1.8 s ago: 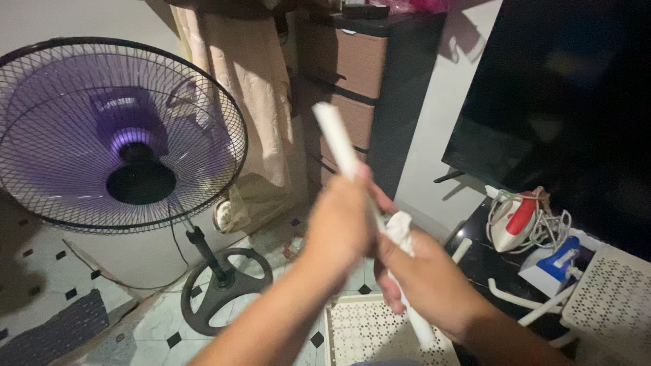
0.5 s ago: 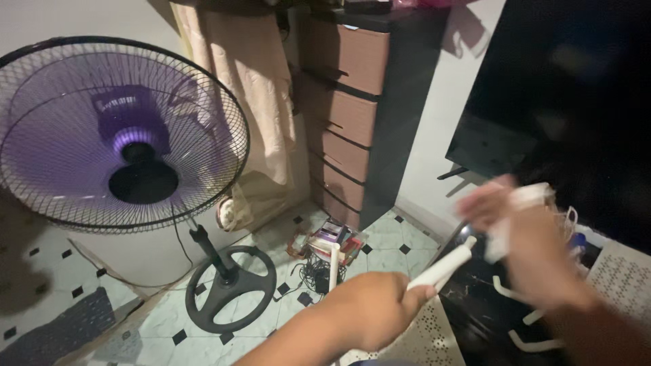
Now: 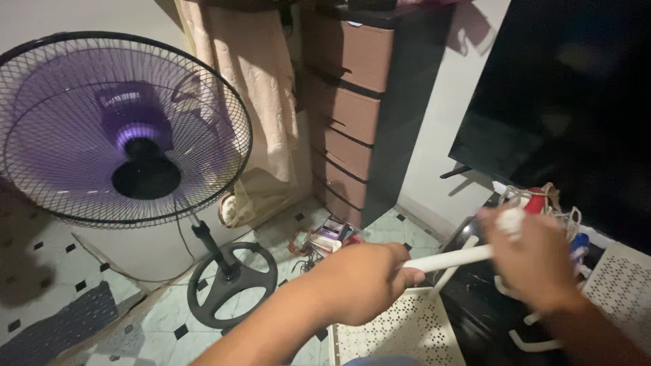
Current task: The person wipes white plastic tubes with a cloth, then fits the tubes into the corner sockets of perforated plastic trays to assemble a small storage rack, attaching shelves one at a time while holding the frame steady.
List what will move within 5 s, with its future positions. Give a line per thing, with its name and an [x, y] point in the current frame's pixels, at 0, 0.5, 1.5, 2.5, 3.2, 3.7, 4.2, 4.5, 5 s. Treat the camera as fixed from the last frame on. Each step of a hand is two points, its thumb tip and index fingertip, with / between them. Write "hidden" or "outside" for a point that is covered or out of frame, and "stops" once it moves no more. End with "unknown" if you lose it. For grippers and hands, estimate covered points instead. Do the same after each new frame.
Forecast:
white plastic tube: [432, 263] [409, 281] [469, 263] [407, 227] [332, 232] [372, 224] [446, 229] [491, 230] [479, 228]
crumpled white cloth: [510, 223] [483, 250] [581, 221] [431, 233] [382, 291] [409, 242] [466, 213] [587, 177] [580, 173]
left hand: [418, 279]/[396, 283] [419, 293]/[395, 293] [408, 279]/[407, 310] [408, 241]/[412, 233] [305, 119]/[294, 186] [369, 148]/[365, 207] [438, 254]/[432, 286] [445, 247]/[438, 295] [435, 245]/[427, 286]
right hand: [479, 222]/[476, 226] [452, 240]/[458, 265] [557, 196]/[532, 218] [402, 241]/[399, 249] [347, 299]/[353, 322] [378, 239]/[373, 277] [473, 164]/[462, 185] [596, 114]/[590, 154] [588, 126]/[590, 157]

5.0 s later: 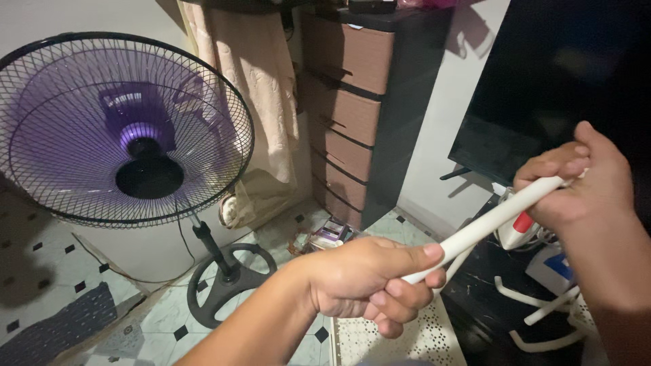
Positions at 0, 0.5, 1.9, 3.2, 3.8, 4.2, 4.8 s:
white plastic tube: [480, 229] [479, 235] [375, 241] [346, 263] [343, 269] [349, 266] [366, 278]
crumpled white cloth: [580, 175] hidden [425, 263] [407, 234] [406, 229] [415, 235] [399, 228]
left hand: [437, 245]/[429, 284] [392, 262]/[389, 295] [364, 196]/[371, 217] [395, 227]/[390, 229] [402, 239]/[391, 237] [397, 236]/[385, 231] [398, 244]/[375, 231]
right hand: [588, 128]/[589, 159] [591, 165]/[582, 190] [421, 240]/[410, 262] [415, 228]/[402, 228] [418, 225]/[407, 238] [428, 226]/[421, 223] [412, 222]/[406, 218]

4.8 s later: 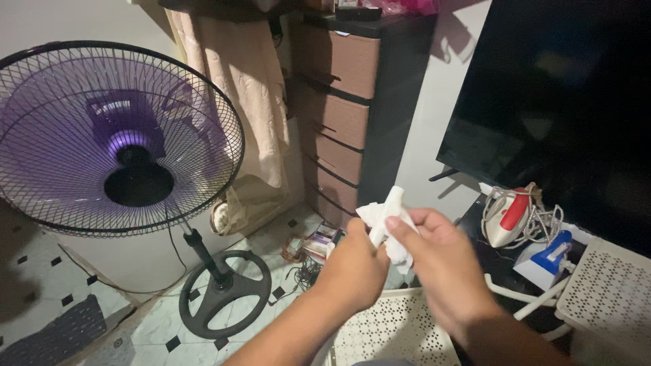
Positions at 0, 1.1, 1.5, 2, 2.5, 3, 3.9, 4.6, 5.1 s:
white plastic tube: [356, 280] [358, 277] [366, 292] [368, 286] [430, 238] [428, 257] [343, 244] [500, 271] [624, 308]
crumpled white cloth: [387, 229] [424, 223] [444, 230] [449, 235] [499, 203] [467, 207] [361, 249] [554, 347] [535, 311]
left hand: [386, 245]/[364, 233] [394, 264]/[376, 256] [414, 282]/[403, 291] [417, 257]/[411, 265] [422, 245]/[416, 269] [423, 269]/[406, 276] [287, 126]/[290, 170] [361, 194]/[362, 202] [386, 249]/[387, 253]
right hand: [399, 223]/[394, 220] [408, 226]/[406, 212] [428, 232]/[417, 226] [444, 214]/[419, 219] [505, 167]/[478, 173] [479, 180]/[455, 187] [349, 251]/[335, 267] [545, 325]/[534, 341] [603, 332]/[634, 350]

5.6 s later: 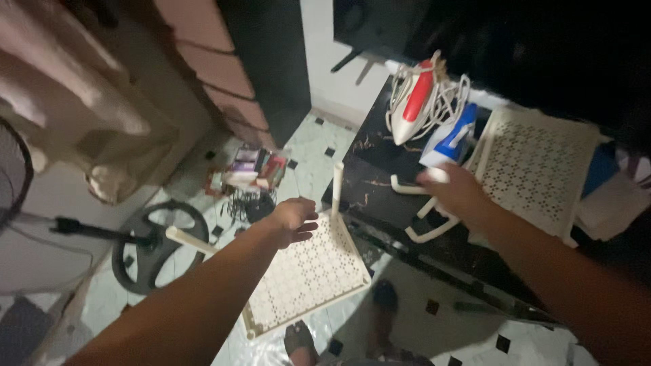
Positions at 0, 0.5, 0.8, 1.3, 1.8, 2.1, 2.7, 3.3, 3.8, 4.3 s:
white plastic tube: [337, 190] [337, 192] [326, 183] [296, 179] [270, 191] [149, 186] [43, 116] [110, 200] [104, 161] [179, 168]
crumpled white cloth: [436, 177] [343, 179] [360, 182] [324, 188] [349, 92] [338, 107] [263, 187] [226, 190] [230, 182] [218, 150]
left hand: [314, 205]/[315, 204] [291, 243]/[294, 244] [298, 235]/[300, 226] [302, 181]/[313, 211] [260, 191]/[281, 242] [203, 163]/[234, 195] [157, 140]/[175, 143] [200, 217]/[185, 171] [206, 187]/[222, 165] [247, 178]/[248, 169]
right hand: [426, 185]/[431, 186] [327, 188]/[334, 185] [328, 162]/[335, 168] [305, 138]/[300, 165] [412, 5]/[313, 36] outside/[282, 20] [253, 152]/[251, 145] [229, 120]/[216, 133] [213, 122]/[214, 132] [208, 126]/[220, 115]

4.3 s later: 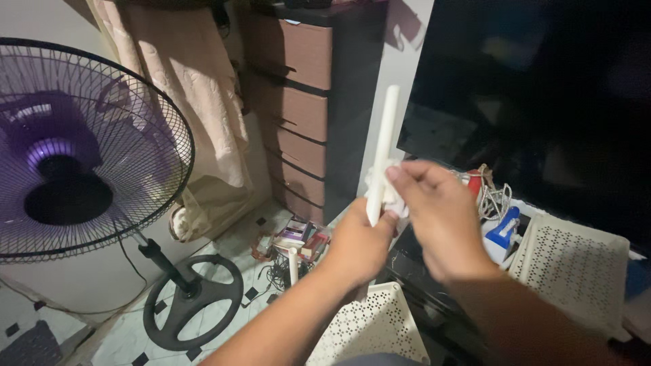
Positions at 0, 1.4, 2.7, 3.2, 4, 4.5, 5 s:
white plastic tube: [376, 193] [393, 227] [328, 163] [330, 167] [370, 241] [374, 264] [391, 270]
crumpled white cloth: [391, 189] [446, 168] [366, 235] [365, 238] [390, 218] [414, 211] [438, 219]
left hand: [392, 212]/[384, 210] [379, 251]/[371, 243] [319, 131]/[338, 155] [316, 133]/[337, 151] [387, 223]/[384, 228] [391, 239]/[388, 264] [346, 86]/[349, 127]
right hand: [396, 175]/[393, 172] [448, 145]/[434, 151] [362, 230]/[351, 236] [357, 232]/[346, 238] [395, 207]/[381, 210] [422, 193]/[409, 196] [443, 201]/[427, 205]

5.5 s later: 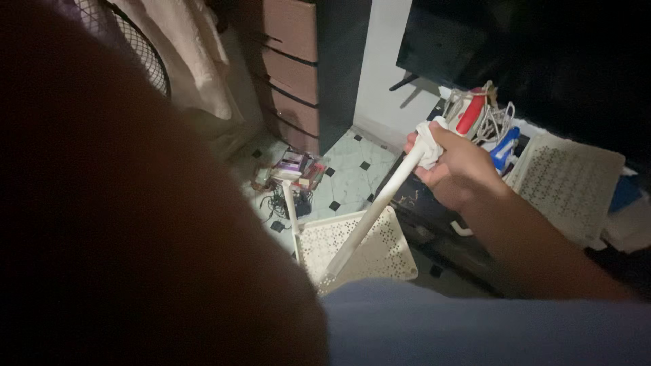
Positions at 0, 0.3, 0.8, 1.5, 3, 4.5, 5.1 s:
white plastic tube: [381, 203] [381, 220] [371, 203] [376, 217] [305, 173] [359, 220] [365, 212]
crumpled white cloth: [428, 144] [428, 158] [412, 153] [396, 192] [343, 221] [432, 174] [452, 184]
left hand: [323, 38]/[328, 90] [294, 46]/[316, 105] [372, 198]/[371, 222] [384, 207]/[384, 232] [282, 124]/[302, 142] [380, 213]/[363, 226] [384, 213]/[363, 228]
right hand: [438, 132]/[424, 138] [434, 140]/[419, 147] [426, 136]/[411, 139] [405, 168]/[391, 172] [342, 224]/[335, 237] [416, 163]/[413, 159] [440, 160]/[427, 169]

